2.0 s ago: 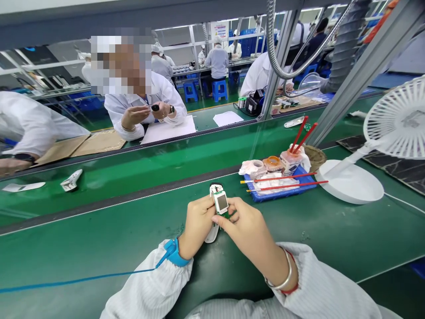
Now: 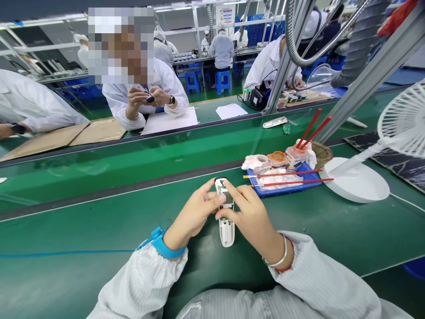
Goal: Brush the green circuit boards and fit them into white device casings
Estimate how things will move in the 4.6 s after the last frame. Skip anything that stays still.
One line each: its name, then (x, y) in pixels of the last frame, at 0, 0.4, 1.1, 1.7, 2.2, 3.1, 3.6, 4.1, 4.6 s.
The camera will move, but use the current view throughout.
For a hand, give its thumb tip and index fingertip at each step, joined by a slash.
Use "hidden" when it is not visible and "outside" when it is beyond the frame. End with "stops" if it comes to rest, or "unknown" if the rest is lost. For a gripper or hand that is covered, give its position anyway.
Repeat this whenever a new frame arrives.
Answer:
white casing with wired green circuit board: (225, 213) (223, 215) (225, 215) (225, 206) (223, 201) (224, 200) (214, 188) (190, 157) (177, 140)
white casing with wired green circuit board: (275, 122) (275, 122) (275, 122) (275, 122) (275, 122) (275, 122) (275, 122) (275, 122) (250, 141)
thin red-handled brush: (294, 183) (294, 183) (294, 183) (294, 183) (294, 183) (294, 183) (294, 183) (294, 183) (286, 177)
left hand: (227, 196)/(224, 178) (229, 196)/(225, 182) (227, 191)/(223, 182) (230, 185)/(226, 179) (230, 184)/(224, 175) (229, 187)/(230, 185) (214, 167)/(217, 173) unknown
right hand: (216, 211)/(221, 183) (225, 210)/(230, 178) (228, 207)/(230, 192) (226, 205)/(224, 220) (219, 201)/(219, 210) (219, 201)/(220, 202) (231, 190)/(226, 191) (290, 183)/(285, 181) (290, 181)/(285, 180)

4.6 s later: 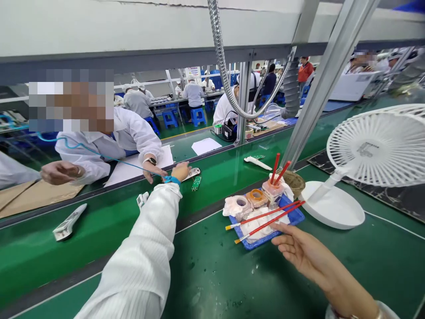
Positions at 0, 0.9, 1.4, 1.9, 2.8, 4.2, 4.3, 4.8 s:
white casing with wired green circuit board: (189, 202) (160, 292) outside (143, 309) (164, 192) hidden hidden hidden
white casing with wired green circuit board: (258, 163) (258, 163) (258, 163) (258, 163) (258, 163) (169, 285) (173, 293) (173, 303)
thin red-handled brush: (271, 222) (308, 249) (313, 282) (307, 293) (317, 240) (381, 294) (374, 310) (347, 297)
right hand: (277, 227)/(272, 224) (245, 233)/(237, 236) (255, 254)/(248, 258) (264, 260)/(255, 263) (274, 227)/(270, 228) (331, 269)/(361, 275) (313, 280)/(346, 293) (297, 264)/(326, 283)

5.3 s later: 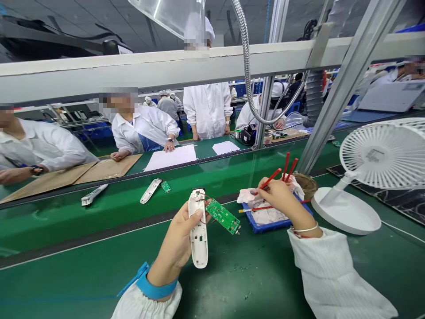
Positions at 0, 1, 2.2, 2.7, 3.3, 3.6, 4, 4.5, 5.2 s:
white casing with wired green circuit board: (198, 228) (198, 227) (202, 230) (205, 233) (197, 232) (196, 230) (201, 243) (208, 244) (214, 225)
thin red-handled brush: (268, 182) (291, 183) (302, 183) (311, 219) (323, 193) (290, 214) (282, 217) (279, 214) (279, 214)
left hand: (205, 207)/(206, 200) (205, 207)/(206, 202) (210, 209)/(210, 205) (212, 211)/(214, 203) (206, 210)/(207, 204) (204, 210)/(205, 204) (209, 219)/(211, 212) (215, 228)/(211, 202) (211, 227)/(224, 221)
right hand: (259, 187)/(261, 192) (276, 189)/(273, 191) (277, 188)/(279, 192) (269, 215)/(274, 218) (289, 190)/(298, 191) (280, 207)/(286, 213) (278, 211)/(291, 229) (245, 239)/(230, 242) (223, 253)/(219, 233)

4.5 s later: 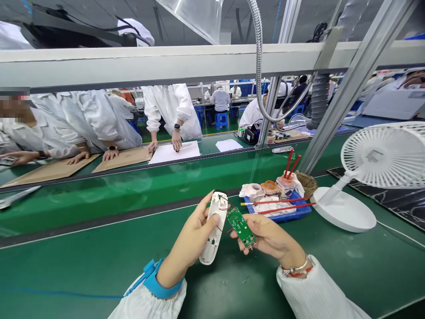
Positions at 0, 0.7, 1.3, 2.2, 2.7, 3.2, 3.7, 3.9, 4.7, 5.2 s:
white casing with wired green circuit board: (214, 227) (218, 214) (226, 218) (225, 228) (224, 231) (228, 233) (232, 234) (232, 230) (231, 227) (231, 226)
left hand: (221, 213)/(216, 192) (215, 214)/(227, 209) (222, 218)/(235, 212) (230, 225)/(235, 221) (227, 219)/(237, 221) (230, 219)/(241, 213) (231, 211)/(230, 199) (232, 211)/(222, 195) (233, 212)/(225, 198) (232, 212)/(225, 197)
right hand: (248, 224)/(233, 227) (226, 237)/(222, 220) (229, 228)/(227, 216) (232, 219)/(234, 221) (228, 223)/(232, 220) (232, 222)/(234, 218) (232, 222)/(233, 216) (233, 221)/(235, 215) (233, 221)/(237, 220) (232, 220)/(238, 222)

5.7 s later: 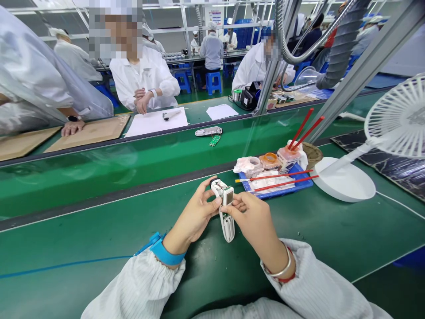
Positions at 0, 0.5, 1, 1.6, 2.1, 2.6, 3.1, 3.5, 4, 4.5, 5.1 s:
white casing with wired green circuit board: (224, 210) (219, 206) (219, 206) (221, 201) (208, 146) (189, 150) stops
white casing with wired green circuit board: (209, 131) (209, 131) (209, 131) (209, 131) (209, 131) (177, 130) (154, 143) (142, 178) hidden hidden hidden
thin red-handled brush: (282, 184) (282, 184) (282, 184) (282, 184) (282, 184) (278, 185) (275, 182) (316, 169) (364, 148) (348, 181) (337, 197)
left hand: (224, 197)/(218, 177) (225, 195)/(217, 180) (218, 190)/(215, 181) (218, 176)/(216, 170) (210, 133)/(208, 131) (178, 135)/(175, 133) (150, 136)/(152, 138) (142, 161)/(151, 158) (185, 178)/(190, 174) (186, 182)/(193, 180) (183, 180)/(191, 181)
right hand: (224, 205)/(232, 209) (224, 208)/(221, 200) (217, 205)/(217, 201) (218, 197)/(214, 203) (276, 175)/(269, 176) (276, 177)/(277, 178) (276, 178)/(275, 181) (288, 175)/(308, 176) (301, 159)/(320, 151) (282, 184)/(305, 182) (277, 197)/(303, 203)

